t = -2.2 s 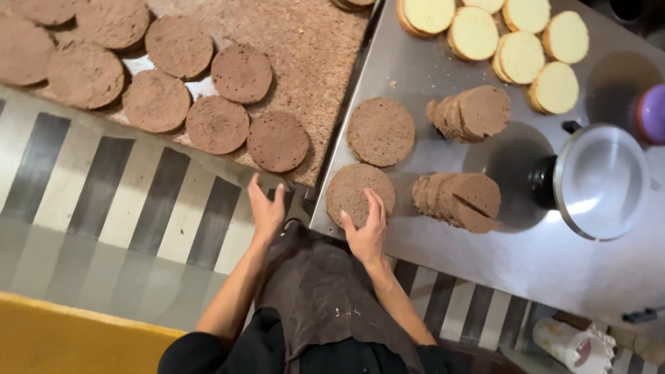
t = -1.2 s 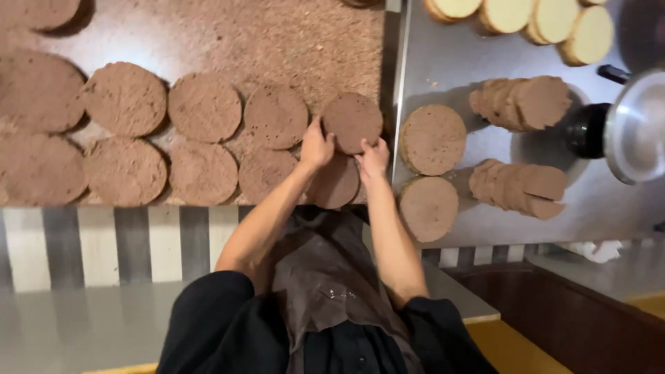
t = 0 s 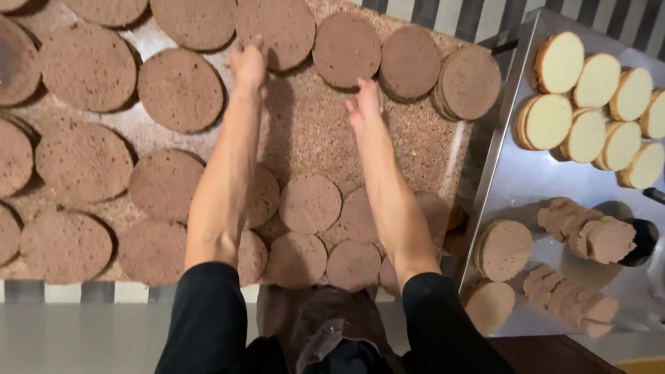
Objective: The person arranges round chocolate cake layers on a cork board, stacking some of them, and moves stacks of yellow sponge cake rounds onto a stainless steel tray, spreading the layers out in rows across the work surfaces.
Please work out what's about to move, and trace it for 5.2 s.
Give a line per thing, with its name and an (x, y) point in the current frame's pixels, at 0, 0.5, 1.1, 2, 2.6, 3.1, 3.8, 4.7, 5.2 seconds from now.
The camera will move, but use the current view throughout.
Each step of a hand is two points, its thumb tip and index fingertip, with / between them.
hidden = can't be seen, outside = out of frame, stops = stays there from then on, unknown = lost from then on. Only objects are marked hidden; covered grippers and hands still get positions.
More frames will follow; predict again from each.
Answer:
large chocolate cake layer: (275, 29) (276, 37) (259, 116) (293, 94) (293, 94) (293, 94) (293, 94) hidden hidden
dark chocolate cake layer: (346, 50) (348, 53) (329, 126) (318, 100) (318, 100) (318, 100) (318, 100) (318, 100) hidden
dark chocolate cake layer: (410, 62) (410, 62) (410, 62) (422, 32) (407, 103) (385, 124) (356, 115) stops
light chocolate cake layer: (470, 81) (470, 81) (470, 81) (474, 55) (469, 107) (446, 134) (412, 123) stops
small split chocolate cake round: (600, 315) (600, 315) (600, 315) (600, 315) (600, 315) (600, 315) (600, 315) (600, 315) (616, 287)
left hand: (259, 38)/(253, 34) (262, 53)/(250, 52) (243, 132)/(226, 127) (418, 45)/(403, 46) (414, 122)/(403, 126) (389, 142)/(372, 135) (416, 258)/(406, 241) (613, 328)/(606, 306) (625, 295)/(619, 280)
right hand: (359, 78)/(364, 76) (347, 74)/(348, 78) (342, 141)/(347, 132) (477, 90)/(472, 91) (482, 130)/(483, 125) (471, 154)/(490, 153) (459, 249)/(463, 237) (622, 318)/(618, 307) (622, 301)/(621, 292)

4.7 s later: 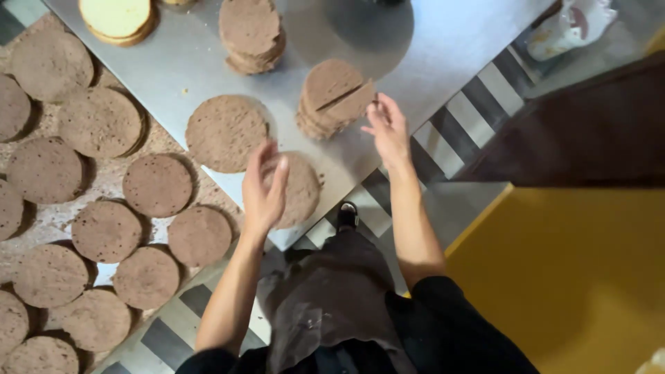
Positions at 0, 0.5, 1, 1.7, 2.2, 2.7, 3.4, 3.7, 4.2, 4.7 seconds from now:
small split chocolate cake round: (338, 91) (320, 89) (317, 101) (364, 134) (353, 166) stops
small chocolate cake round: hidden hidden hidden (287, 154) (305, 142) (392, 97) (394, 105) stops
small chocolate cake round: hidden hidden hidden hidden hidden (279, 165) (302, 214) (301, 223) (300, 219) (299, 197)
small chocolate cake round: hidden hidden hidden hidden hidden hidden (269, 181) (276, 177) (309, 165) (326, 156)
left hand: (285, 161)/(271, 141) (304, 99)/(293, 87) (304, 112)/(291, 95) (357, 150)/(336, 144) (314, 169)/(283, 176) (338, 141)/(296, 141) (311, 216)/(284, 227) (311, 223)/(279, 233) (328, 219)/(275, 225) (324, 216)/(270, 204)
right hand: (371, 108)/(373, 96) (342, 95)/(347, 81) (345, 105)/(334, 95) (383, 134)/(374, 117) (327, 136)/(316, 112) (402, 92)/(385, 78) (345, 124)/(341, 100) (282, 187)/(247, 164) (305, 176)/(287, 154) (329, 163)/(308, 137)

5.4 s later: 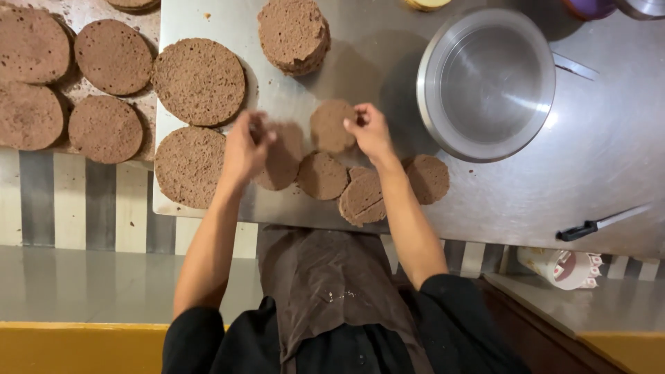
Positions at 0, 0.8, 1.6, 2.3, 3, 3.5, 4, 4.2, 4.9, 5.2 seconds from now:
metal cake turntable with black base: (486, 85) (486, 85) (486, 85) (486, 85) (486, 85) (500, 102) (562, 110) (608, 123) stops
small split chocolate cake round: (365, 196) (365, 196) (366, 189) (310, 106) (324, 100) stops
small chocolate cake round: (427, 179) (427, 179) (427, 179) (427, 179) (427, 179) (369, 162) (338, 139) (334, 120) (389, 129) (376, 116)
small chocolate cake round: (281, 145) (221, 87) stops
small chocolate cake round: (334, 126) (298, 105) (273, 94) stops
left hand: (275, 138)/(264, 116) (295, 149)/(281, 107) (340, 217)/(352, 164) (297, 139)/(296, 79) (384, 194)/(375, 139) (366, 194)/(353, 137) (343, 167)/(323, 107) (339, 147)/(325, 91) (298, 123)/(263, 93) outside
right hand: (342, 126)/(346, 114) (319, 127)/(341, 102) (363, 198)/(382, 169) (321, 116)/(331, 89) (482, 176)/(470, 163) (529, 143)/(524, 139) (532, 169)/(526, 167) (465, 179)/(450, 177) (383, 140)/(407, 105) (363, 96)/(384, 73)

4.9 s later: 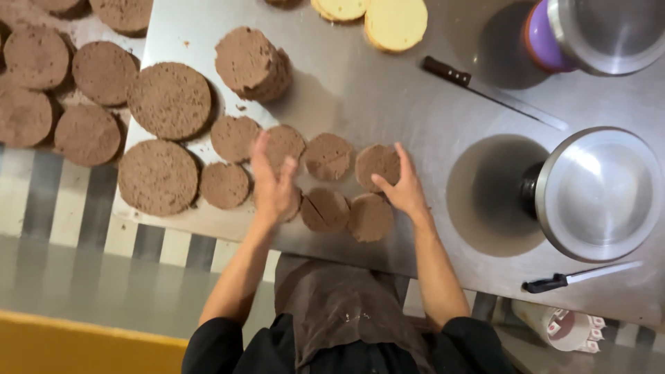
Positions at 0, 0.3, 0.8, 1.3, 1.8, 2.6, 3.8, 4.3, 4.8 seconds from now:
small chocolate cake round: (377, 167) (365, 156) stops
small chocolate cake round: (245, 59) (245, 59) (236, 18) (411, 199) (409, 221) (418, 229) (422, 185) stops
small chocolate cake round: hidden hidden hidden (241, 59) (245, 58) (245, 58) (431, 228) (469, 197) (469, 197)
left hand: (293, 160)/(264, 133) (230, 53)/(208, 50) (260, 59)/(236, 32) (235, 63)/(200, 39) (244, 64)/(215, 44) (230, 51)/(234, 47) (184, 62)/(143, 49) (243, 69)/(221, 67) (263, 76)/(242, 66)
right hand: (374, 177)/(398, 145) (356, 136)/(377, 116) (285, 68)/(297, 58) (431, 200)/(449, 183) (413, 219)/(418, 212) (411, 241)/(428, 227) (433, 227)/(447, 220) (440, 188)/(459, 177) (321, 87)/(336, 71)

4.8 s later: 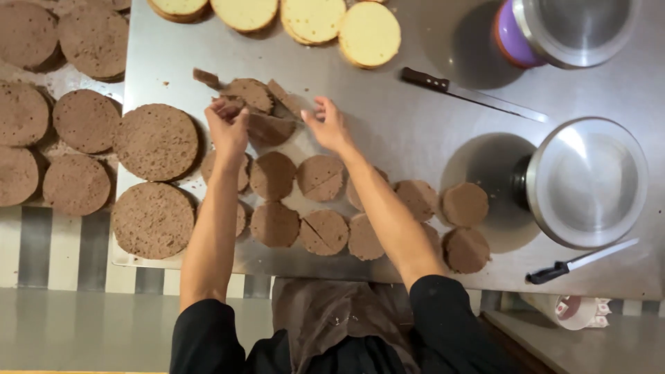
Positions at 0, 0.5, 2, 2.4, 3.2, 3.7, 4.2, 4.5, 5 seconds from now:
chocolate cake half-round: (285, 100) (305, 92) (304, 85) (258, 104) (286, 97) (447, 30) outside outside (460, 49)
chocolate cake half-round: (207, 78) (202, 74) (260, 150) (259, 138) (258, 104) (420, 19) outside outside (424, 56)
small halved chocolate cake round: hidden (271, 125) (271, 125) (275, 125) (283, 125) (422, 51) outside outside outside
left hand: (246, 110)/(224, 101) (216, 78)/(182, 77) (267, 150)/(257, 145) (269, 142)/(258, 139) (267, 120)/(256, 107) (417, 25)/(408, 15) outside outside (415, 46)/(422, 33)
right hand: (303, 114)/(317, 96) (311, 104)/(319, 90) (314, 84)/(303, 76) (260, 101)/(264, 95) (288, 97)/(294, 83) (451, 27)/(450, 23) outside outside (467, 46)/(474, 42)

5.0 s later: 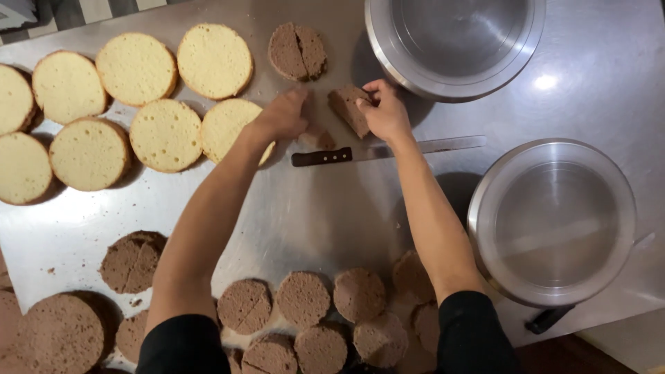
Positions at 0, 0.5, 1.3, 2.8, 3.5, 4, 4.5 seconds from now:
chocolate cake half-round: (350, 109) (337, 122) (312, 108) stops
small halved chocolate cake round: (133, 262) (133, 262) (133, 262) (251, 203) (313, 206) (322, 207) (322, 207)
small halved chocolate cake round: hidden hidden hidden (252, 209) (260, 209) (253, 207) (267, 204)
left hand: (304, 125)/(309, 105) (323, 156)/(310, 92) (335, 185)/(317, 149) (257, 218)/(240, 175) (265, 242)/(227, 186) (249, 210)/(229, 204) (254, 192)/(241, 194)
right hand: (359, 100)/(367, 88) (342, 120)/(347, 104) (355, 126)/(353, 100) (265, 223)/(260, 172) (323, 231)/(300, 192) (266, 213)/(267, 186) unknown

